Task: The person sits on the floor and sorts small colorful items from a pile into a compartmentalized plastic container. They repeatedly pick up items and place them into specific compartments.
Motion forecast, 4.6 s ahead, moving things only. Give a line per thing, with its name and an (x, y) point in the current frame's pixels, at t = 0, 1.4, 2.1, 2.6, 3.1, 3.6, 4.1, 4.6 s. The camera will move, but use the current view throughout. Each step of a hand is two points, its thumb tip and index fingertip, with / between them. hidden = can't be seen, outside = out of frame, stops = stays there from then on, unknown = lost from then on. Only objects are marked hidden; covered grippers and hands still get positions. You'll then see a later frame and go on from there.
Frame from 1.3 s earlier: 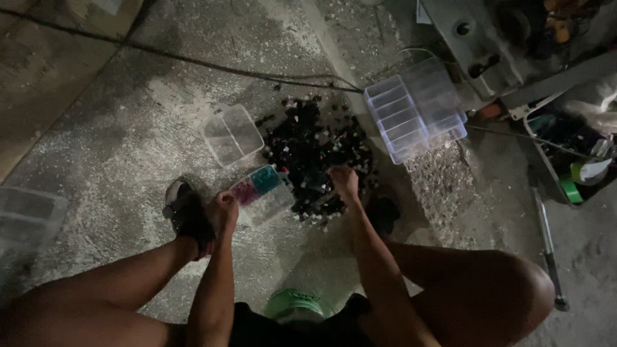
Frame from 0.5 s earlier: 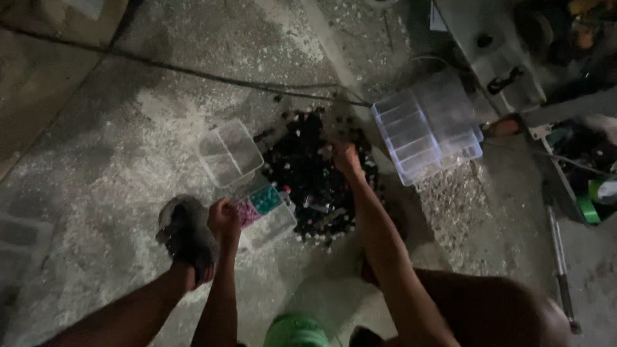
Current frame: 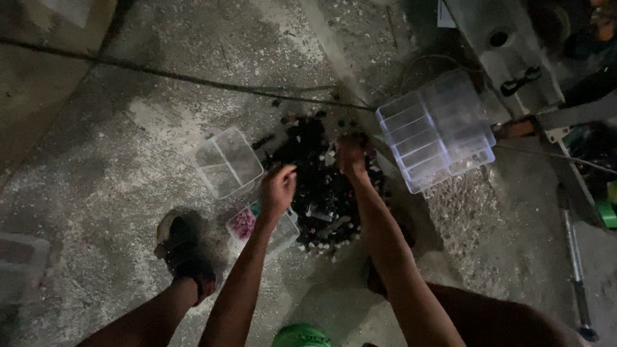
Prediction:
small pink bead: hidden (309, 194) (288, 212) (268, 215) (241, 213) hidden hidden hidden
left hand: (295, 171)/(295, 165) (278, 189)/(273, 195) (253, 206)/(249, 202) (277, 217)/(278, 203) (254, 206)/(250, 202) (247, 194)/(242, 189) (270, 193)/(268, 186) (274, 195)/(272, 190)
right hand: (336, 140)/(337, 138) (303, 185)/(305, 201) (285, 205)/(280, 208) (265, 208)/(258, 206) (283, 212)/(277, 211) (327, 191)/(324, 187) (352, 168)/(359, 162) (351, 163)/(349, 156)

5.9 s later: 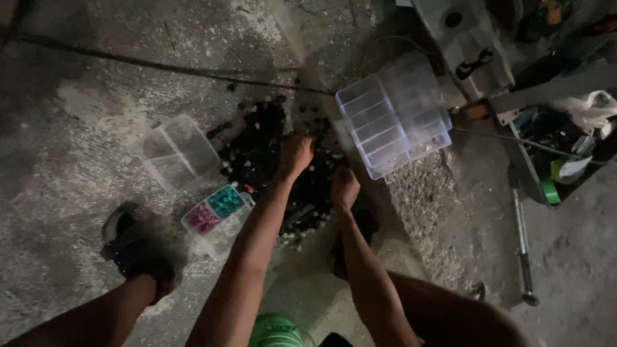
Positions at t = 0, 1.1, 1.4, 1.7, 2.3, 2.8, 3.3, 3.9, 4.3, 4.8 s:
small pink beads: hidden (306, 167) (304, 177) (291, 188) (222, 205) (216, 207) hidden hidden hidden hidden
left hand: (316, 139)/(318, 129) (315, 165)/(306, 164) (299, 172)/(299, 173) (284, 186)/(292, 178) (225, 195)/(226, 193) (215, 200)/(220, 197) (201, 204)/(197, 194) (159, 212)/(157, 209) (165, 205)/(162, 204) (239, 197)/(236, 181)
right hand: (339, 165)/(338, 166) (322, 140)/(327, 140) (317, 135)/(322, 136) (309, 149)/(315, 151) (320, 136)/(323, 137) (321, 132)/(325, 134) (324, 140)/(327, 143) (327, 134)/(329, 138) (319, 132)/(325, 145) (235, 192)/(244, 199)

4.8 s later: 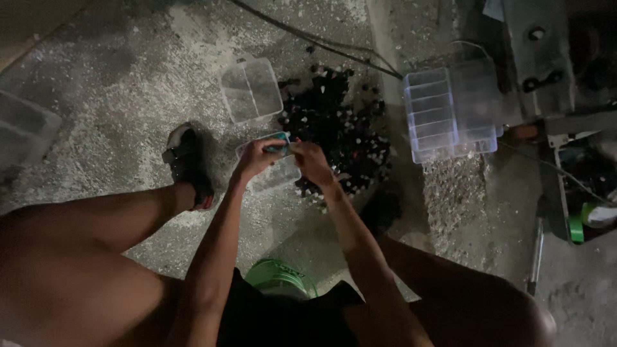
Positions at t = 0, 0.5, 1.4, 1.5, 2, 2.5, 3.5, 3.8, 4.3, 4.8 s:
left hand: (289, 150)/(289, 137) (285, 145)/(284, 145) (273, 146)/(267, 154) (275, 147)/(272, 151) (279, 148)/(274, 149) (297, 137)/(297, 132) (254, 136)/(255, 132) (263, 138)/(263, 136) (297, 139)/(298, 136) (319, 153)/(319, 140)
right hand: (289, 143)/(293, 153) (296, 159)/(290, 155) (315, 160)/(311, 160) (320, 162)/(317, 159) (325, 161)/(320, 157) (353, 155)/(347, 155) (368, 124)/(373, 122) (369, 123)/(373, 121) (378, 138)/(369, 137) (327, 143)/(322, 146)

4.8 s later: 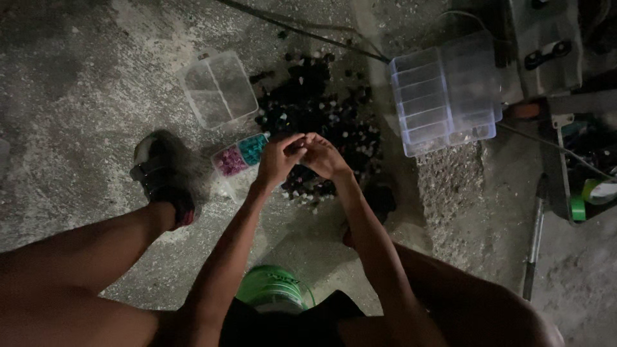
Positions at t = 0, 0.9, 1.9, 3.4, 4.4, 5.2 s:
left hand: (303, 148)/(302, 134) (293, 149)/(284, 146) (279, 144)/(271, 144) (284, 165)/(277, 157) (247, 137)/(252, 131) (209, 121)/(199, 108)
right hand: (310, 138)/(305, 141) (355, 103)/(354, 90) (345, 116)/(354, 113) (335, 149)/(329, 154) (286, 147)/(278, 142) (349, 128)/(344, 133)

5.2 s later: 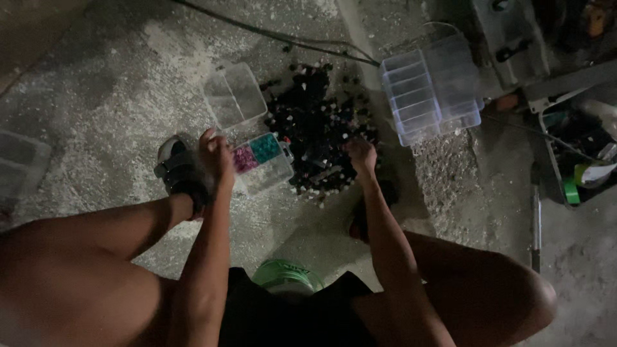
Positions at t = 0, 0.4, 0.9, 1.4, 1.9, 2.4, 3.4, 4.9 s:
left hand: (222, 130)/(213, 120) (227, 134)/(221, 124) (230, 141)/(225, 132) (253, 135)/(253, 129) (296, 139)/(297, 133) (280, 151)/(281, 146) (285, 156)/(288, 151) (249, 156)/(247, 147)
right hand: (348, 135)/(344, 140) (344, 118)/(346, 115) (339, 135)/(343, 128) (343, 129)/(338, 130) (346, 144)/(345, 140) (346, 128)/(343, 122) (353, 130)/(357, 139) (339, 138)/(339, 134)

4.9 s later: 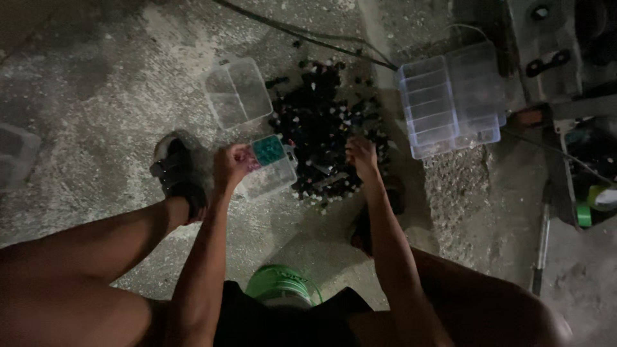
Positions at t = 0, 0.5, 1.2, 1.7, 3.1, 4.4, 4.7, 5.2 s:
small pink bead: hidden hidden hidden hidden (352, 168) (322, 158) (287, 158) (260, 162)
left hand: (251, 153)/(249, 143) (319, 140)/(325, 138) (331, 129)/(329, 131) (329, 130)/(328, 132) (336, 125)/(333, 125) (300, 140)/(280, 146) (282, 152)/(283, 159) (263, 153)/(261, 151)
right hand: (346, 139)/(347, 134) (338, 157)/(340, 150) (330, 162)/(334, 158) (331, 162)/(335, 160) (350, 159)/(353, 163) (318, 154)/(318, 148) (289, 148)/(280, 154) (253, 151)/(256, 155)

